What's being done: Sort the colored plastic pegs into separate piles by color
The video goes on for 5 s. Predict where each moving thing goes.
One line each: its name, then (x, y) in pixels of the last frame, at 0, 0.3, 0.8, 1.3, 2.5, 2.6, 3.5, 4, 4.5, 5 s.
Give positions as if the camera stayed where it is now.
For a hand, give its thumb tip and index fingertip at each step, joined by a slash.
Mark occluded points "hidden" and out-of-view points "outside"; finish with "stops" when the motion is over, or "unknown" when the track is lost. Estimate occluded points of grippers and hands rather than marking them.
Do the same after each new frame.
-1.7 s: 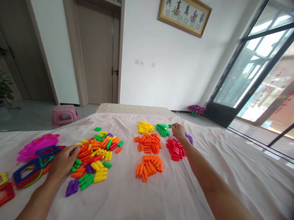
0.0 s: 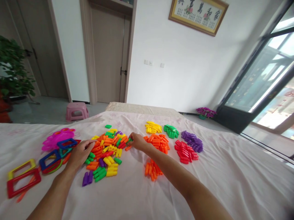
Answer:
green peg: (129, 141) (150, 127) (166, 128) (165, 131) hidden hidden hidden hidden hidden hidden
red peg: (122, 145) (122, 145) (122, 145) (122, 145) (124, 145) (124, 145) (125, 138) (139, 131) (186, 143) (188, 147)
left hand: (95, 143)/(96, 142) (95, 143)/(96, 142) (94, 143)/(95, 142) (95, 143)/(96, 142) (95, 143)/(96, 142) (95, 143)/(96, 142) (109, 143)/(109, 142) (115, 146)/(114, 144) (94, 142)/(94, 141) (94, 142)/(95, 142)
right hand: (128, 145)/(129, 140) (150, 128)/(149, 126) (167, 130)/(167, 129) (166, 128)/(165, 127) (123, 149)/(123, 144) (124, 149)/(123, 144) (124, 137)/(126, 139) (140, 130)/(139, 132) (189, 140)/(186, 140) (191, 145)/(190, 144)

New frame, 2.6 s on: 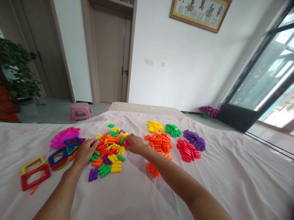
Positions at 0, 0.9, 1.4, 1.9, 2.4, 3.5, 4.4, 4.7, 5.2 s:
red peg: (127, 144) (128, 136) (141, 130) (188, 141) (190, 146) hidden hidden hidden hidden
orange peg: hidden hidden hidden (126, 155) (126, 155) (126, 155) (125, 155) (135, 149) (166, 156)
left hand: (99, 142)/(100, 140) (113, 141)/(113, 140) (119, 144)/(117, 142) (98, 140)/(98, 140) (98, 141)/(99, 140) stops
right hand: (127, 147)/(126, 143) (126, 135)/(128, 137) (142, 129)/(142, 131) (191, 138)/(189, 139) (194, 144)/(192, 143) (138, 148)/(138, 146) (124, 161)/(123, 155) (134, 152)/(133, 150) (165, 156)/(163, 155)

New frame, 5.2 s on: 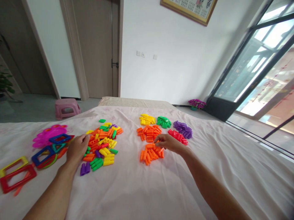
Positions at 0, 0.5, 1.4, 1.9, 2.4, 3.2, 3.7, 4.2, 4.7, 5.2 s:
pile of mixed-color pegs: (101, 145) (101, 145) (109, 145) (109, 145) (109, 143) (109, 141) (108, 141) (107, 141) (107, 141) (111, 138)
orange peg: (62, 153) (62, 153) (62, 153) (62, 153) (62, 153) (62, 153) (62, 153) (72, 149) (81, 146) hidden
left hand: (89, 135)/(90, 138) (90, 135)/(91, 134) (100, 129)/(101, 127) (111, 120)/(110, 119) unknown
right hand: (156, 145)/(154, 144) (152, 139)/(150, 139) (158, 137)/(157, 136) (159, 136)/(157, 136) (159, 135)/(158, 135) (160, 135)/(159, 134) (160, 136)/(159, 135) (161, 136)/(159, 134) (160, 136)/(159, 134) (164, 135)/(162, 131)

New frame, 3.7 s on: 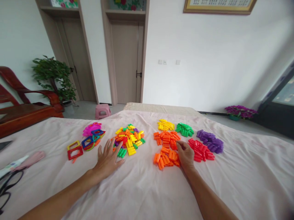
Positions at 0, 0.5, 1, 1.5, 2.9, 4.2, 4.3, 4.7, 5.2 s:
orange peg: (97, 142) (103, 141) (109, 140) hidden hidden hidden hidden hidden hidden
yellow peg: hidden hidden hidden hidden (137, 147) (137, 147) (137, 147) (136, 150) (152, 132)
left hand: (124, 158)/(124, 142) (101, 142)/(103, 140) (110, 141)/(111, 137) (131, 152)/(125, 136) (115, 140)/(113, 137) (117, 139)/(112, 135) (117, 139)/(112, 135) (114, 134)/(111, 133) (117, 131)/(115, 130)
right hand: (177, 143)/(177, 142) (178, 143)/(177, 142) (177, 143)/(177, 142) (181, 143)/(179, 138) (177, 145)/(174, 143) (155, 154)/(151, 151) (145, 154)/(143, 152) (136, 153)/(137, 150) (153, 134)/(151, 128)

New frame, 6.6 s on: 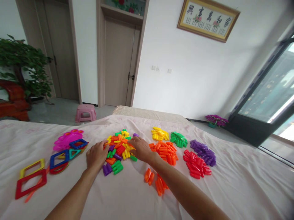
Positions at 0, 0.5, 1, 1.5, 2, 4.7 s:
yellow peg: (130, 149) (143, 130) (163, 131) hidden hidden hidden
right hand: (131, 151)/(127, 144) (146, 133)/(144, 132) (166, 132)/(163, 131) (153, 139)/(149, 137) (134, 162)/(133, 159) (196, 146)/(194, 143)

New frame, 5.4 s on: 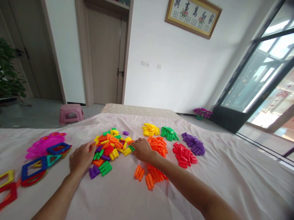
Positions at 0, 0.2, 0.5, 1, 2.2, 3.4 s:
green peg: (132, 149) (129, 146) (148, 132) (179, 135) hidden hidden
yellow peg: (127, 152) (127, 152) (127, 152) (127, 152) (125, 153) (156, 131)
right hand: (133, 151)/(131, 147) (133, 148)/(131, 148) (151, 134)/(150, 136) (180, 135)/(181, 136) (126, 156)/(123, 151) (156, 135)/(158, 133)

